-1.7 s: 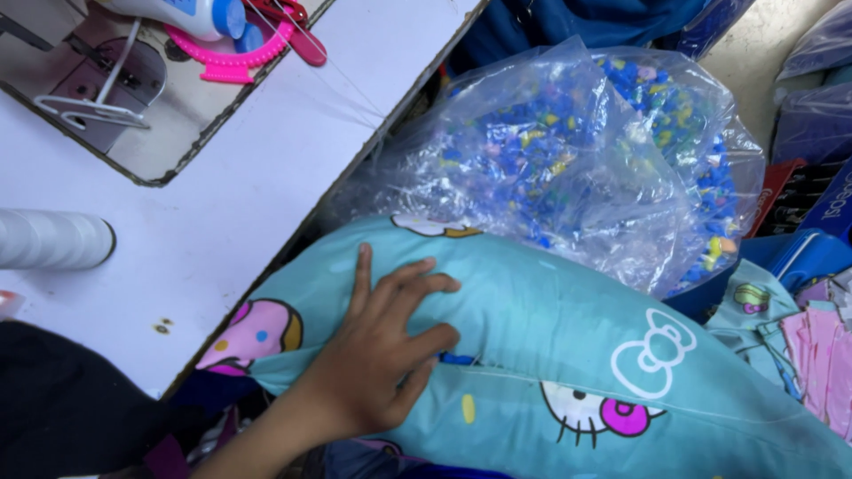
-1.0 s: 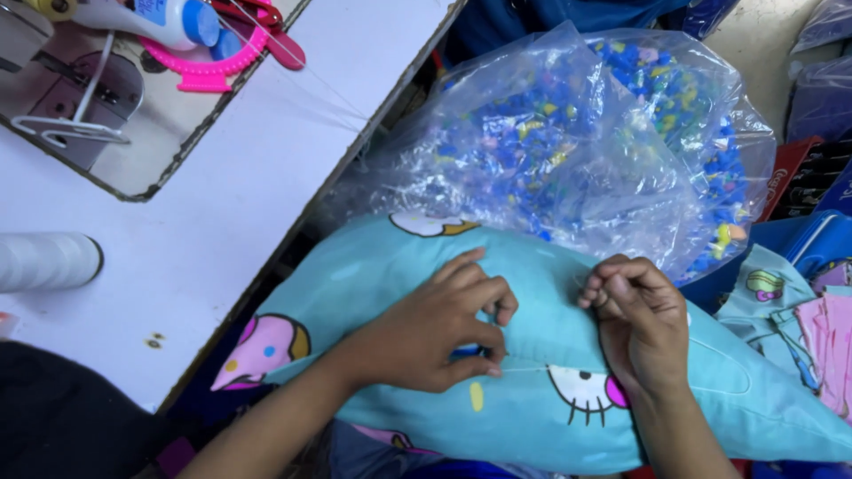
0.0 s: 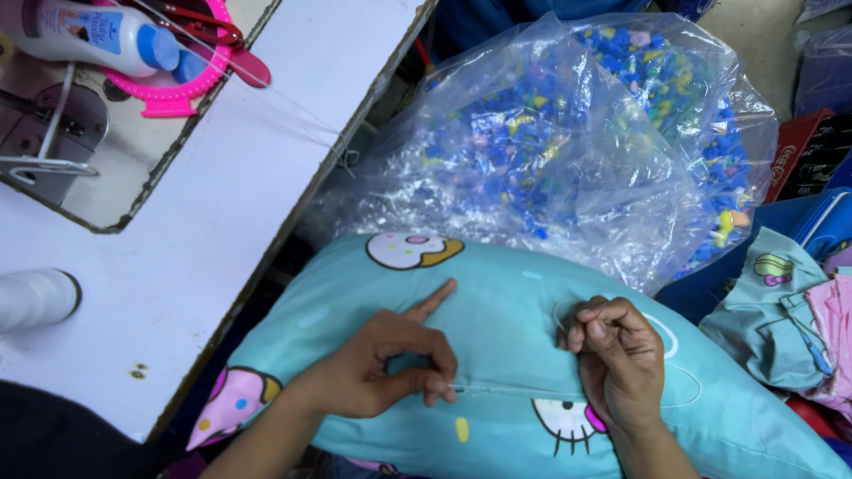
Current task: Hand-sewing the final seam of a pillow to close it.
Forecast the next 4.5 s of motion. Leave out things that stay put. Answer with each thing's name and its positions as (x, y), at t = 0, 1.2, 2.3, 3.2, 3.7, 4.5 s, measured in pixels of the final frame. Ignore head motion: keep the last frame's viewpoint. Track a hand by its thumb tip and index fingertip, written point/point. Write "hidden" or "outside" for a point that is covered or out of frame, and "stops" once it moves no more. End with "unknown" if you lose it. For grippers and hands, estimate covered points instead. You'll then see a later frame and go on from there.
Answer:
teal Hello Kitty pillow: (513, 365) (485, 355) (482, 360) (470, 353) (467, 355) (438, 347)
sewing needle with white thread: (564, 333) (467, 383) (515, 390) (525, 349) (270, 347) (517, 405)
left hand: (455, 370)/(442, 388) (446, 362)/(463, 370) (369, 371)/(419, 354) (360, 350)/(402, 341) (370, 343)/(397, 315) (391, 362)/(424, 326)
right hand: (591, 323)/(586, 322) (494, 425)/(482, 412) (544, 396)/(534, 390) (539, 355)/(532, 343) (304, 347)/(288, 330) (523, 405)/(555, 410)

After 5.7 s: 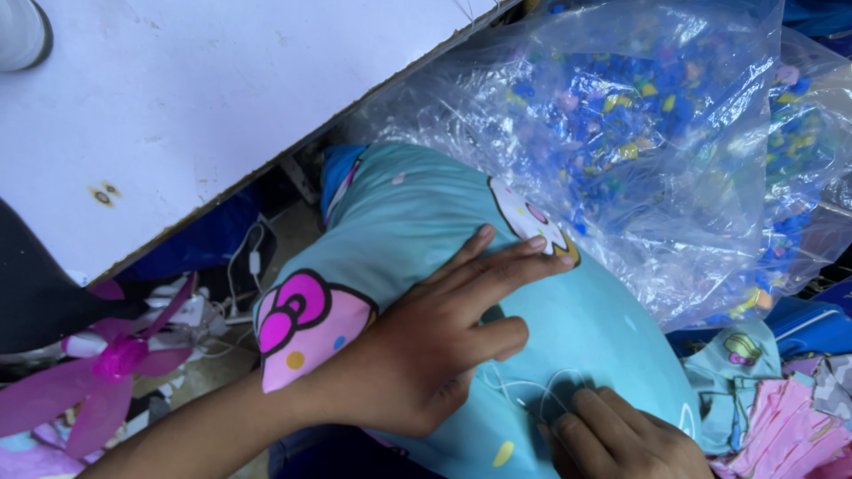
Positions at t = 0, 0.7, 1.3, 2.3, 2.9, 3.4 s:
teal Hello Kitty pillow: (499, 339) (502, 339) (506, 339) (518, 351) (512, 347) (519, 345)
sewing needle with white thread: (541, 418) (543, 423) (533, 414) (519, 406) (506, 377) (512, 388)
left hand: (497, 373)/(493, 363) (465, 354)/(475, 370) (479, 378)/(456, 411) (523, 406)/(504, 411) (492, 392)/(502, 389) (515, 390)/(494, 391)
right hand: (558, 417)/(570, 432) (553, 431)/(562, 439) (541, 426)/(550, 427) (516, 415)/(540, 412) (517, 395)/(517, 390) (517, 399)/(540, 418)

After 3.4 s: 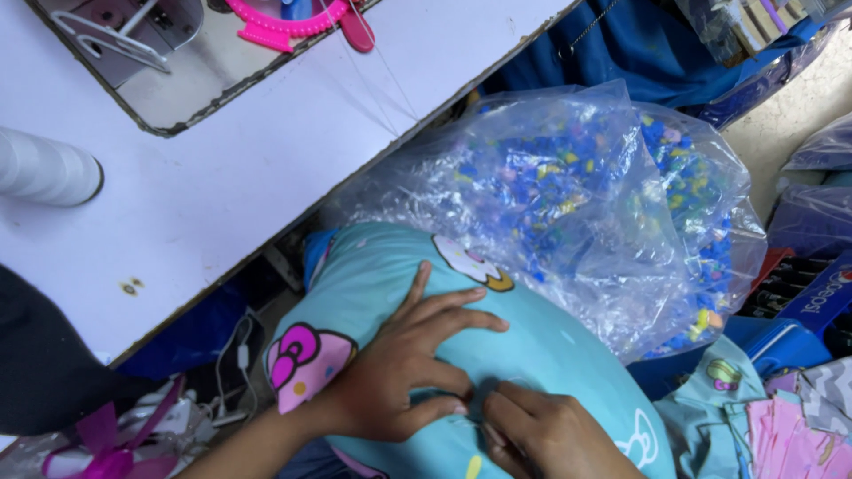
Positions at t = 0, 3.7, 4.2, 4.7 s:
sewing needle with white thread: (477, 415) (535, 445) (487, 396) (511, 399)
left hand: (467, 404)/(454, 410) (408, 363)/(401, 377) (417, 348)/(390, 371) (427, 348)/(391, 369)
right hand: (482, 424)/(503, 438) (538, 477)/(530, 466) (500, 405)/(487, 406) (524, 391)/(507, 390)

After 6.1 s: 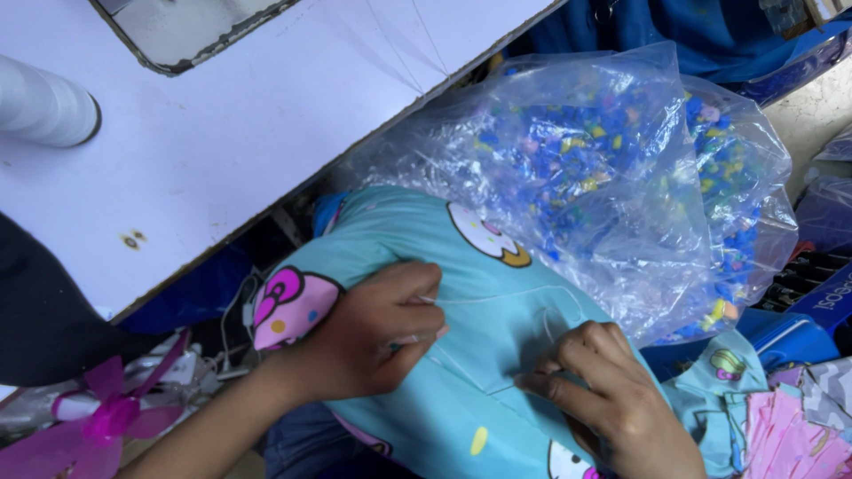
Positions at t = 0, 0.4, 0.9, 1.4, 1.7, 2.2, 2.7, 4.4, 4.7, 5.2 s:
teal Hello Kitty pillow: (477, 351) (476, 351) (478, 351) (476, 353) (476, 353) (477, 354) (488, 353) (492, 364) (494, 363) (482, 358)
sewing needle with white thread: (503, 387) (499, 386) (507, 398) (503, 406) (501, 407) (499, 411) (478, 404) hidden (587, 367) (515, 407)
left hand: (441, 321)/(402, 339) (442, 320)/(401, 340) (441, 321)/(400, 337) (441, 321)/(402, 338) (410, 325)/(400, 336) (410, 328)/(399, 339) (450, 399)/(463, 388) (459, 427)/(485, 385) (467, 423)/(461, 381) (455, 409)/(486, 410)
right hand: (538, 392)/(522, 375) (531, 389)/(516, 373) (518, 414)/(511, 394) (504, 413)/(512, 417) (510, 413)/(512, 424) (509, 416)/(512, 429) (492, 413)/(487, 415) unknown

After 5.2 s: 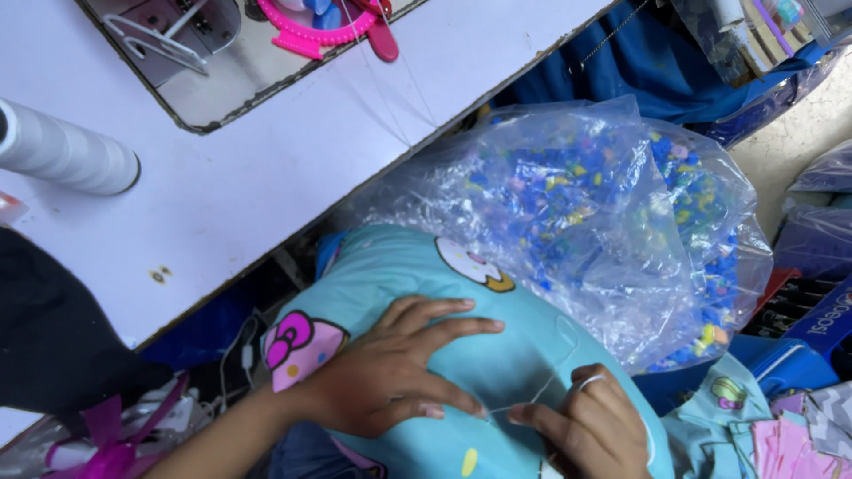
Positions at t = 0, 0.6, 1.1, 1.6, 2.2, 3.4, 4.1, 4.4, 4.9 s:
sewing needle with white thread: (503, 411) (581, 365) (580, 363) (567, 352) (485, 416) (485, 423) (473, 419) (472, 419) (464, 419)
left hand: (449, 415)/(479, 420) (441, 389)/(431, 410) (432, 367)/(430, 396) (441, 358)/(434, 383) (433, 362)/(427, 382) stops
right hand: (546, 436)/(516, 400) (619, 359)/(620, 317) (641, 365)/(656, 369) (577, 349)/(580, 341) (504, 427)/(496, 422) (494, 433)/(499, 438) (485, 434)/(479, 433) (493, 432)/(483, 434) (492, 432)/(485, 441)

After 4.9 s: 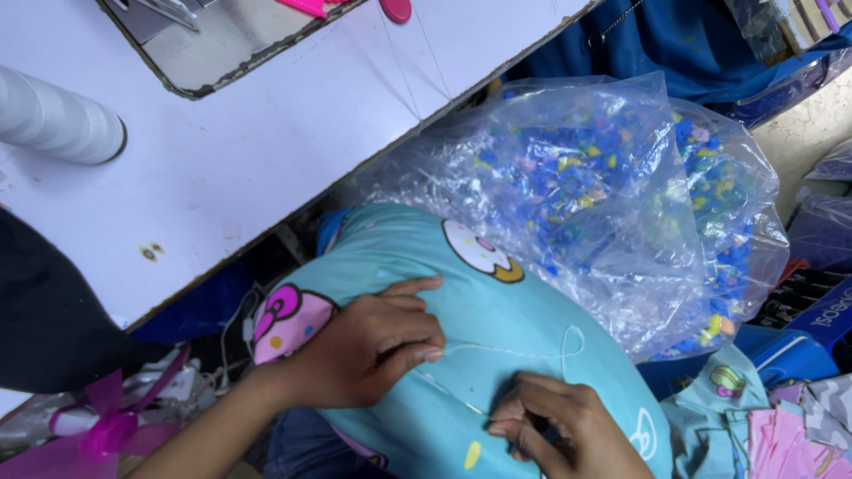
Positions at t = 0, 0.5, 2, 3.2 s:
teal Hello Kitty pillow: (474, 359) (472, 360) (487, 373) (487, 373)
sewing needle with white thread: (471, 407) (445, 391) (450, 385) (607, 339)
left hand: (441, 344)/(431, 365) (435, 352)/(423, 372) (429, 330)/(433, 336) (420, 361)/(407, 342)
right hand: (500, 422)/(491, 429) (493, 418)/(484, 427) (489, 411)/(482, 354) outside/(802, 397)

